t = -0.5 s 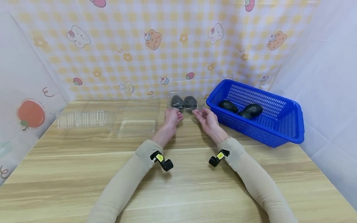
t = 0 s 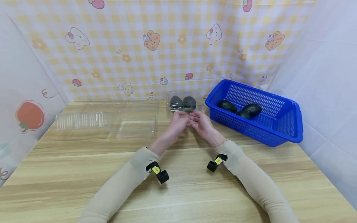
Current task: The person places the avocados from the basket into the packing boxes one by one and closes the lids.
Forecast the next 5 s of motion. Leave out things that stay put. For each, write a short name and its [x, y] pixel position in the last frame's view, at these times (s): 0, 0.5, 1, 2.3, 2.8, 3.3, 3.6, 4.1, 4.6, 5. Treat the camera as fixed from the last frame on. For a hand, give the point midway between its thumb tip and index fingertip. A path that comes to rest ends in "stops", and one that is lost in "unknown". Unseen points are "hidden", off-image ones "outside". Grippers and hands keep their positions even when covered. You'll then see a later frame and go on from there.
clear plastic clamshell box: [137, 121] [137, 121] [137, 121] [139, 123] [139, 129] [144, 136] [147, 140] [155, 148] [164, 149] [172, 149]
left hand: [185, 117] [178, 116] [154, 117] [115, 124] [112, 128] [116, 140] [119, 145] [126, 152] [138, 151] [146, 150]
right hand: [191, 113] [173, 117] [161, 120] [154, 128] [159, 133] [164, 138] [166, 139] [175, 143] [185, 144] [193, 143]

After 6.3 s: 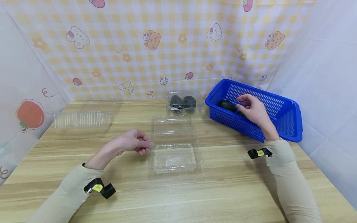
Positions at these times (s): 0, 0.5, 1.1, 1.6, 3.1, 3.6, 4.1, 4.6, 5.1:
dark green avocado: [243, 114] [243, 114] [244, 113] [245, 111] [194, 122] [170, 145] [163, 153] stops
right hand: [237, 102] [236, 108] [239, 114] [240, 110] [188, 124] [165, 148] [156, 155] [157, 151] [169, 130]

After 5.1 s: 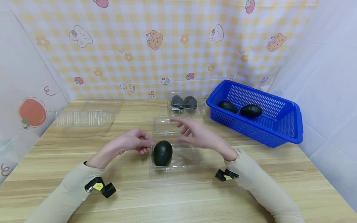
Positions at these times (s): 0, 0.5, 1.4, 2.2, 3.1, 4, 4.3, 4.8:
dark green avocado: [228, 107] [228, 107] [228, 107] [227, 106] [227, 104] [235, 89] [223, 91] [208, 105]
right hand: [171, 130] [203, 101] [224, 98] [223, 110] [227, 100] [234, 87] [223, 89] [207, 101]

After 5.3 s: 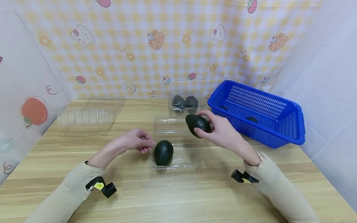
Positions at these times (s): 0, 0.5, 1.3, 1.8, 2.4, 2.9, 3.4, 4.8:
clear plastic clamshell box: [176, 146] [177, 145] [177, 146] [177, 146] [176, 145] [176, 145] [175, 145] [174, 138]
dark green avocado: [198, 125] [189, 142] [184, 149] [184, 153] [180, 149] stops
left hand: [151, 147] [151, 147] [151, 147] [151, 146] [146, 135] [149, 133] [151, 135] [148, 128]
right hand: [194, 123] [183, 140] [178, 150] [181, 143] [197, 127] [193, 131] [194, 134] [194, 126]

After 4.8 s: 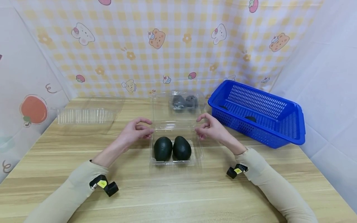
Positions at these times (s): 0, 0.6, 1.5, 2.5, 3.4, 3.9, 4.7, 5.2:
clear plastic clamshell box: [175, 138] [175, 137] [174, 140] [174, 134] [172, 132] [171, 131] [170, 131] [164, 129]
left hand: [149, 127] [149, 126] [147, 126] [148, 133] [149, 143] [148, 144] [147, 144] [140, 142]
right hand: [195, 126] [196, 125] [195, 126] [197, 136] [195, 141] [194, 141] [193, 141] [185, 139]

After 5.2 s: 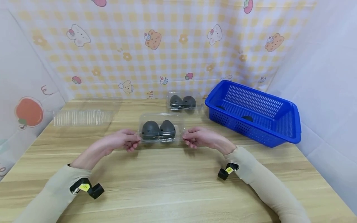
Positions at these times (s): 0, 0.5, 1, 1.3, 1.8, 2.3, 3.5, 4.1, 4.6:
clear plastic clamshell box: [161, 129] [152, 128] [145, 122] [143, 118] [143, 112] [144, 106] [146, 103] stops
left hand: [137, 143] [128, 140] [121, 135] [119, 129] [122, 121] [124, 115] [129, 115] [130, 110] [121, 101]
right hand: [182, 140] [172, 137] [162, 133] [159, 129] [157, 121] [158, 112] [152, 112] [144, 114] [139, 113]

